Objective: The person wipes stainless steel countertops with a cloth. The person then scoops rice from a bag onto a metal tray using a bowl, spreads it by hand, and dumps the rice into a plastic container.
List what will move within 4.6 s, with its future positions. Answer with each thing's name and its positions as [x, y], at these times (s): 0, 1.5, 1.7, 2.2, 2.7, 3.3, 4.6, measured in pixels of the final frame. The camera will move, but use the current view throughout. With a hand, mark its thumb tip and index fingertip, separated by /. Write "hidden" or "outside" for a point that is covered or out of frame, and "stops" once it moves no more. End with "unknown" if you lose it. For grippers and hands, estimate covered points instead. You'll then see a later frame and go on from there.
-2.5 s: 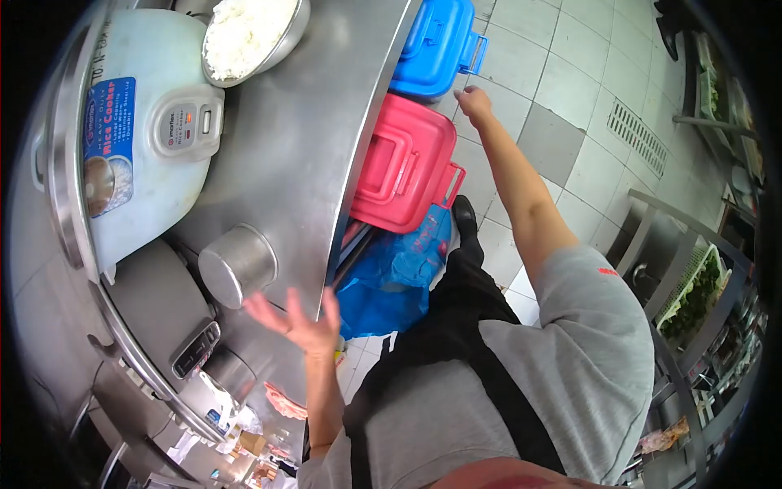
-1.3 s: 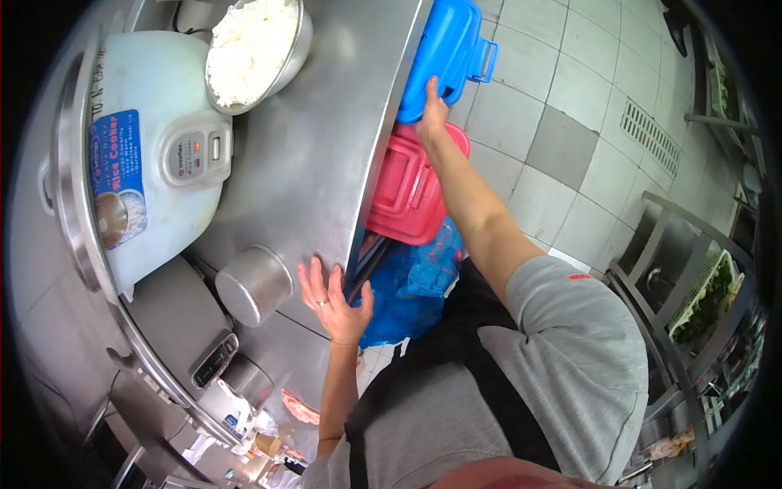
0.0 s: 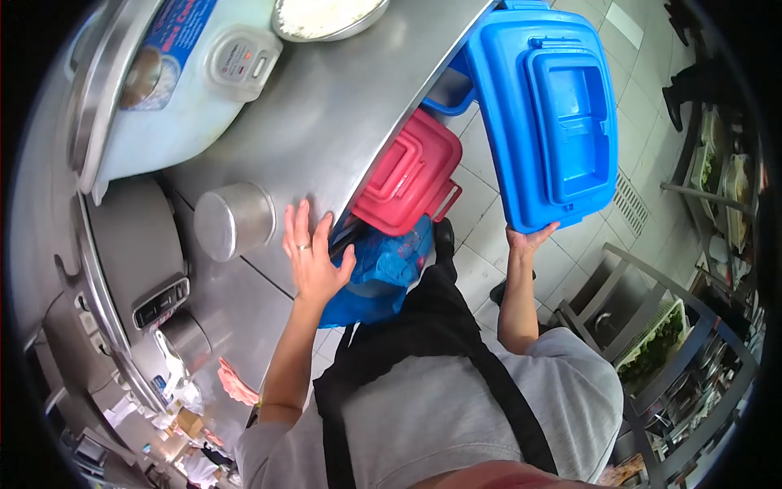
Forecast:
blue plastic lid: [546, 120] [456, 181] [418, 178] [430, 161] [400, 194] [414, 173] [388, 155]
blue plastic container: [450, 88] [450, 88] [450, 88] [450, 88] [450, 88] [450, 88] [462, 69]
left hand: [346, 241]/[328, 210] [345, 250]/[333, 219] [344, 251]/[328, 220] [350, 259]/[324, 228] [349, 258]/[325, 233] [351, 265]/[331, 235] [345, 211]/[320, 192]
right hand: [562, 219]/[543, 197] [523, 238]/[504, 228] [454, 215]/[434, 218] [414, 200]/[433, 205] [406, 185]/[428, 180] [372, 176]/[385, 177] [455, 89]/[455, 97]

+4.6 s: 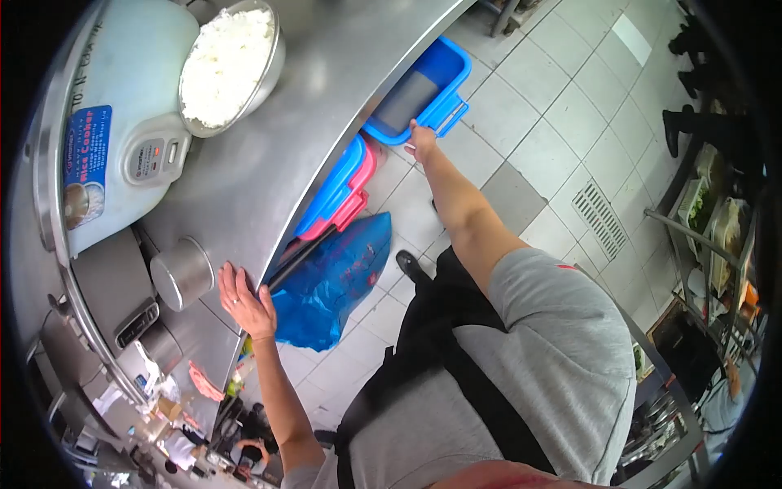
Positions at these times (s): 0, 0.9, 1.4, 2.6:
left hand: [263, 280]/[240, 265] [287, 247]/[249, 240] [285, 243]/[244, 228] [412, 399]/[401, 393]
right hand: [408, 116]/[409, 122] [421, 137]/[424, 150] [415, 113]/[408, 123] [413, 177]/[430, 170]

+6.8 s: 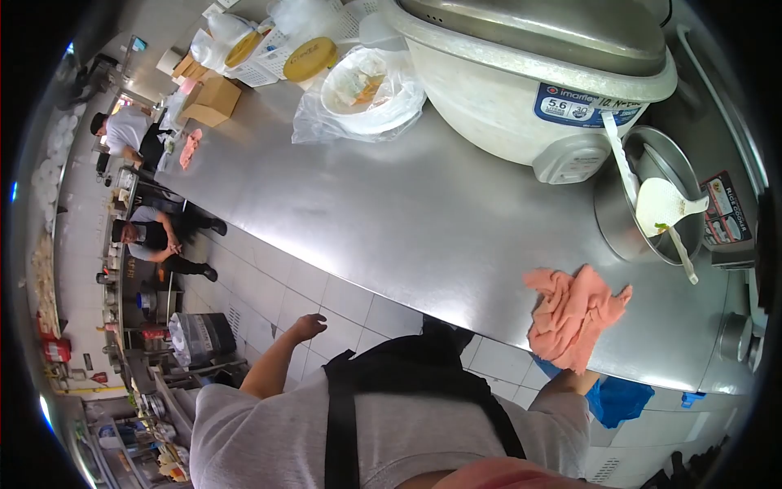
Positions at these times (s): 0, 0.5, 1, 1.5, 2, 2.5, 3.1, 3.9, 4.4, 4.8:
rectangular metal tray: hidden hidden hidden [562, 462] [667, 459] [670, 373] [685, 331] stops
straight-sided steel bowl: [734, 336] [734, 336] [734, 336] [734, 336] [734, 336] [734, 336] [734, 336] [673, 384] [632, 405] [601, 369]
left hand: [326, 325]/[324, 318] [346, 315]/[345, 307] [375, 313]/[380, 304] [427, 372]/[451, 364] [464, 420]/[493, 417] [554, 429]/[588, 417] [606, 398]/[644, 379] unknown

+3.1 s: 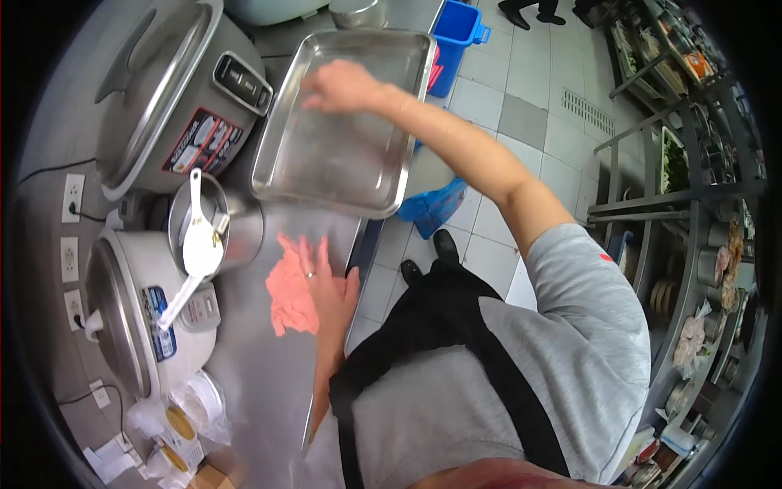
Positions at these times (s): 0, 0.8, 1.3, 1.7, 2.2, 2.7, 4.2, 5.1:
rectangular metal tray: [345, 122] [345, 122] [345, 122] [345, 122] [345, 122] [345, 122] [345, 122] [351, 101]
straight-sided steel bowl: [358, 12] [417, 94] [446, 145] [434, 165] [441, 161] [421, 211] [380, 40] [352, 67]

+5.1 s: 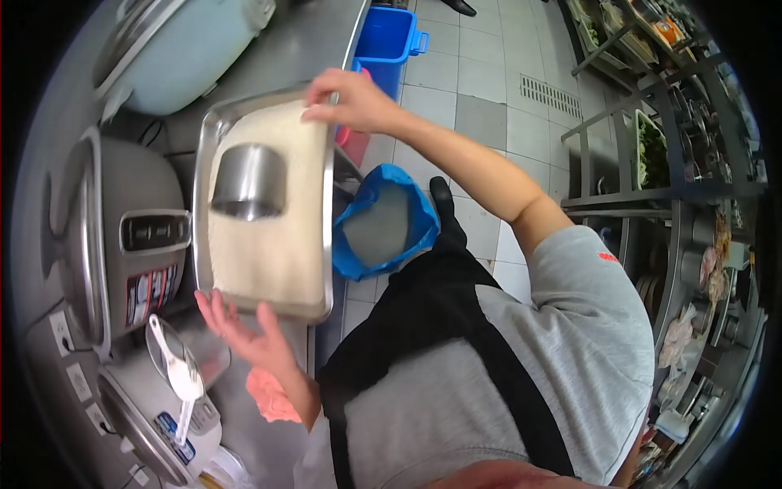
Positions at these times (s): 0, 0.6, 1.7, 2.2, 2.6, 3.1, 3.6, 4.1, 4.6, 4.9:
blue plastic container: [386, 42] [386, 42] [421, 61] [449, 76] [446, 72] [415, 53] [390, 46] [386, 38] stops
left hand: [266, 295]/[221, 284] [352, 58]/[323, 25] [356, 58]/[328, 27] [353, 68]/[336, 27] [346, 62]/[337, 24] [346, 59]/[336, 23] [344, 59]/[334, 24] [343, 60]/[333, 25] [390, 88]/[382, 48] [317, 287]/[253, 282]
right hand: [312, 114]/[315, 95] [420, 69]/[420, 72] [463, 82]/[467, 99] [498, 108]/[503, 117] [498, 103]/[501, 107] [464, 75]/[468, 79] [421, 65]/[423, 68] [391, 48]/[402, 59] [394, 66]/[393, 68] [267, 186]/[235, 140]

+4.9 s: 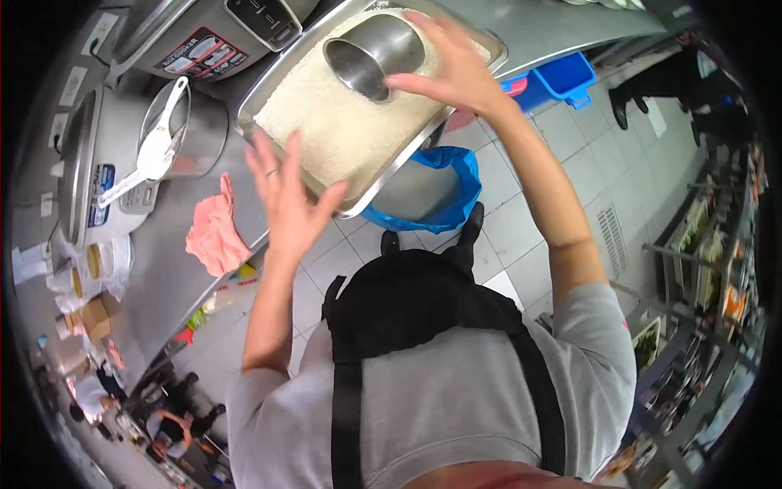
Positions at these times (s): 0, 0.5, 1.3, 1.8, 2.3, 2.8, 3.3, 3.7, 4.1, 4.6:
straight-sided steel bowl: [374, 56] [389, 26] [385, 184] [385, 215] [440, 197] [557, 84] [457, 1] outside [513, 6] [465, 10]
pink cloth: [216, 232] [216, 232] [216, 232] [216, 232] [216, 232] [218, 226] [253, 153] [249, 156] [260, 155] [270, 146]
left hand: [352, 186]/[310, 129] [336, 191]/[295, 139] [346, 165]/[317, 127] [329, 154]/[290, 131] [349, 163]/[319, 121] [225, 207]/[199, 202] [263, 151]/[243, 136] [270, 155]/[243, 135] [315, 152]/[294, 131] [330, 140]/[300, 125]
right hand: [405, 74]/[421, 18] [394, 42]/outside [427, 187]/[434, 176] [402, 203]/[403, 196] [463, 182]/[448, 164] [583, 92]/[568, 81] [470, 15]/outside outside [560, 1]/[556, 6] [575, 77]/[577, 77]

